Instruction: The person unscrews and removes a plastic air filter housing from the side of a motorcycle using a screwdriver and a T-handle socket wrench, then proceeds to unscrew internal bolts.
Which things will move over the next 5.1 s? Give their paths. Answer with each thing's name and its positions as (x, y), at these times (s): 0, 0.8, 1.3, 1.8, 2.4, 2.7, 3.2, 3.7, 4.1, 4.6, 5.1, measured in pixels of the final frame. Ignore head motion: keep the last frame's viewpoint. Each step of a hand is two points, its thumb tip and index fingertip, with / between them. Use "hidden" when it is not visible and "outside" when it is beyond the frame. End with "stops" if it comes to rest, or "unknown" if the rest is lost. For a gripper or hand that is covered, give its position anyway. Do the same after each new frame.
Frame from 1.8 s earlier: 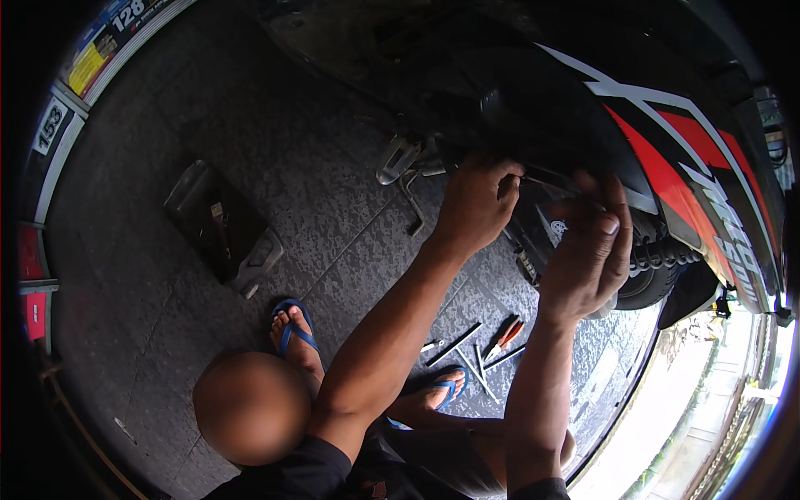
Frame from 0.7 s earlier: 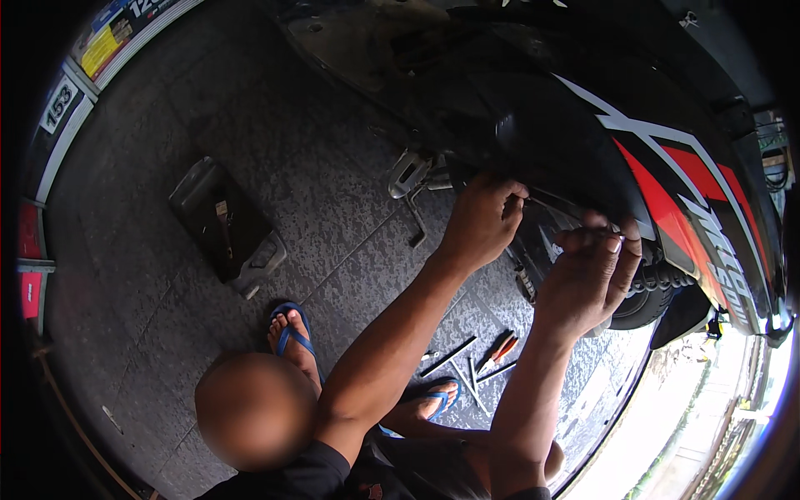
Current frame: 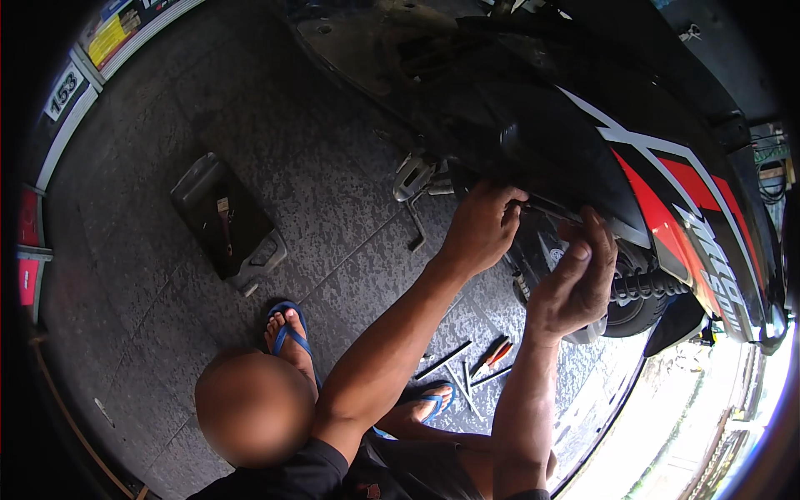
L-shaped metal hex key: (550, 212) (559, 221) (556, 217) (554, 213) (566, 216) stops
left hand: (517, 205)/(522, 195) (522, 206)/(529, 196) (522, 205)/(525, 195) (518, 207)/(524, 199) (544, 212)/(541, 200) stops
right hand: (585, 238)/(591, 212) (609, 249)/(616, 218) (603, 235)/(616, 198) (585, 236)/(581, 213) (617, 241)/(617, 208) (607, 231)/(621, 205) (589, 231)/(595, 205) (614, 239)/(620, 212) (592, 235)/(589, 208) (608, 243)/(610, 209) (603, 232)/(617, 197)

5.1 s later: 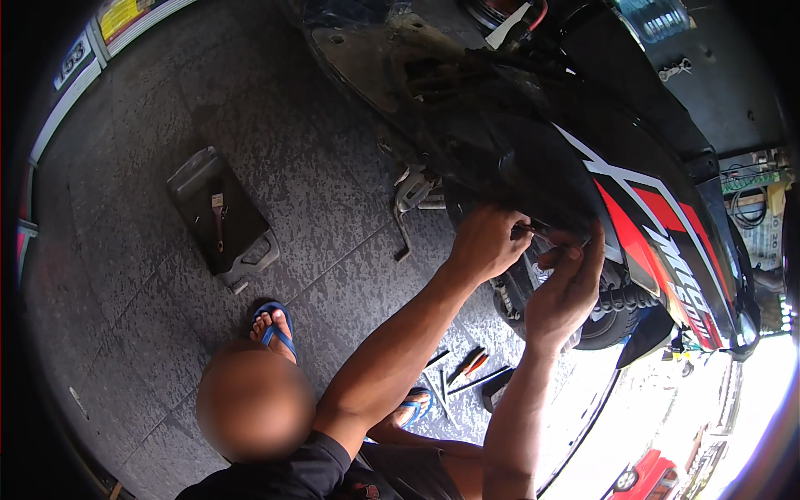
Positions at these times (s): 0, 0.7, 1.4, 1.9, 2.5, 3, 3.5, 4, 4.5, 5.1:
L-shaped metal hex key: (546, 239) (546, 236) (545, 237) (548, 236) (542, 234) (533, 234) (538, 235) (541, 235) (468, 369) (437, 375)
left hand: (531, 230)/(526, 219) (539, 230)/(536, 220) (537, 229)/(530, 218) (539, 228)/(531, 221) (533, 229)/(525, 221) (510, 223)/(514, 211) (519, 229)/(518, 214) (511, 218)/(517, 214) (503, 216)/(509, 211) (505, 211)/(511, 207)
right hand: (582, 248)/(596, 219) (567, 248)/(563, 227) (589, 248)/(593, 226) (574, 253)/(572, 225) (587, 249)/(586, 224) (567, 257)/(564, 228) (584, 254)/(580, 232) (565, 278)/(559, 262) (491, 368)/(482, 360) (406, 344)/(404, 343)

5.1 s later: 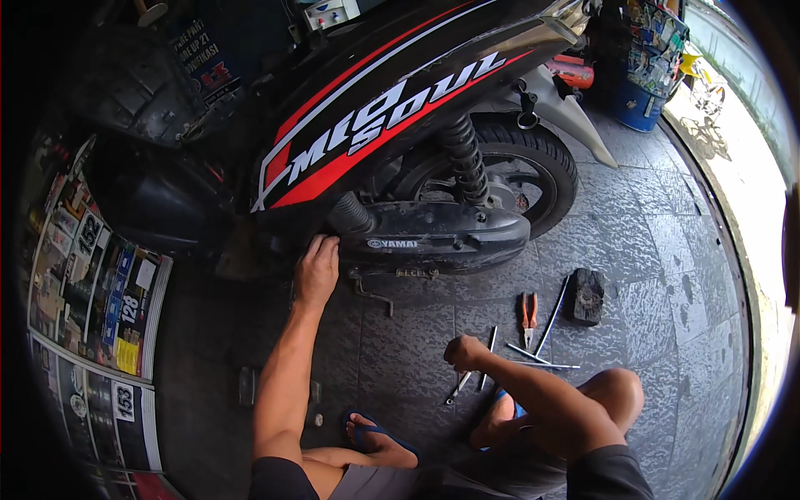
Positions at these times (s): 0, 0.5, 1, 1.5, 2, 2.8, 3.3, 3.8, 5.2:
left hand: (337, 242)/(337, 235) (337, 243)/(336, 235) (337, 244)/(336, 237) (336, 244)/(336, 236) (336, 244)/(335, 237) (337, 239)/(334, 237) (332, 232)/(335, 241) (336, 232)/(335, 238) (355, 247)/(335, 239)
right hand: (449, 358)/(450, 358) (470, 325)/(473, 323) (530, 269)/(529, 266) (538, 270)/(537, 268) (545, 271)/(544, 269) (544, 267)/(544, 264) (529, 266)/(532, 269) (534, 264)/(540, 270) (544, 265)/(542, 264)

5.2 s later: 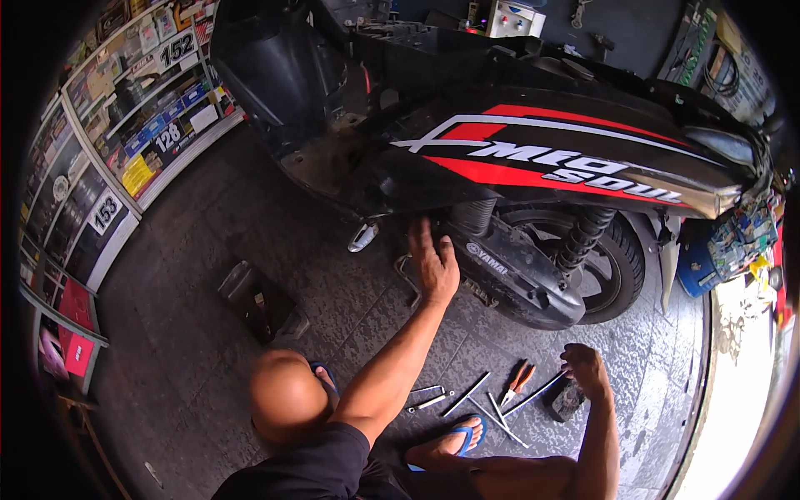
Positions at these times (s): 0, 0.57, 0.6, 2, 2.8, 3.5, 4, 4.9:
black plastic air filter cover: (506, 265) (497, 264) (496, 262) (491, 260) (493, 260) (494, 263) (495, 261) (504, 270)
left hand: (446, 236)/(432, 217) (456, 240)/(432, 217) (457, 240)/(430, 216) (463, 244)/(442, 224) (452, 239)/(442, 228) (460, 227)/(458, 206) (431, 226)/(436, 212) (467, 219)/(482, 218)
right hand: (570, 351)/(566, 348) (499, 275)/(531, 222) (493, 272)/(527, 217) (489, 269)/(524, 222) (490, 270)/(526, 221) (467, 232)/(491, 223) (444, 237)/(463, 220) (515, 253)/(520, 215)

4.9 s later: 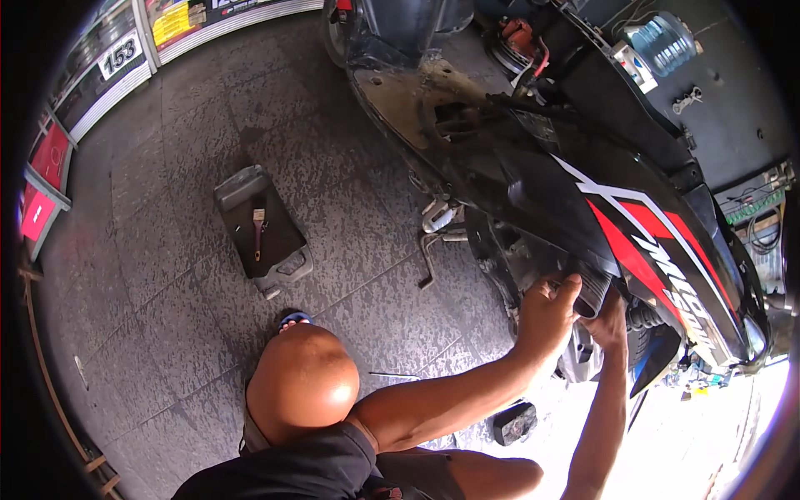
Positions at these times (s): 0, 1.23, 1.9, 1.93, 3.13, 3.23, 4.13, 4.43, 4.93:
black plastic air filter cover: (559, 319) (558, 320) (524, 337) (518, 338) (392, 338) (381, 323) (350, 281) (351, 290) (366, 270)
left hand: (574, 272)/(577, 272) (556, 268)/(561, 265) (549, 259)/(550, 259) (550, 260)/(550, 259) (378, 341)/(352, 341) (356, 330)/(331, 335) (329, 259)/(335, 275) (317, 272)/(344, 277) (335, 263)/(372, 269)
right hand: (570, 305)/(589, 272) (555, 370)/(585, 345) (521, 414)/(557, 378) (515, 415)/(551, 380) (398, 411)/(422, 382) (383, 393)/(409, 366) (362, 359)/(390, 344) (374, 358)/(387, 345) (385, 364)/(394, 350)

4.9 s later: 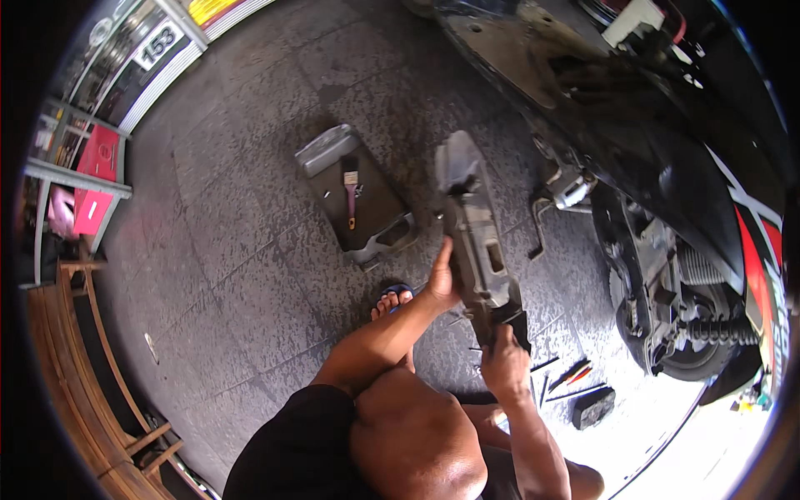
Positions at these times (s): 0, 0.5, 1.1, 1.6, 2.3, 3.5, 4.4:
black plastic air filter cover: (478, 241) (464, 199) (410, 103) stops
short metal spacer sleeve: hidden hidden (444, 220) (451, 229) (319, 169) hidden hidden
thin dark screw: hidden (427, 333) (427, 333) (427, 333) (444, 317) hidden hidden
left hand: (444, 233)/(483, 239) (460, 181)/(450, 182) (427, 90)/(380, 90) (411, 147)/(399, 146) (440, 317)/(438, 313) (557, 278)/(557, 271) (530, 325)/(533, 313)
right hand: (490, 345)/(501, 331) (540, 290)/(548, 272) (471, 340)/(473, 334) (451, 231)/(447, 219) (486, 355)/(484, 356) (481, 351)/(476, 356) (537, 338)/(529, 337)

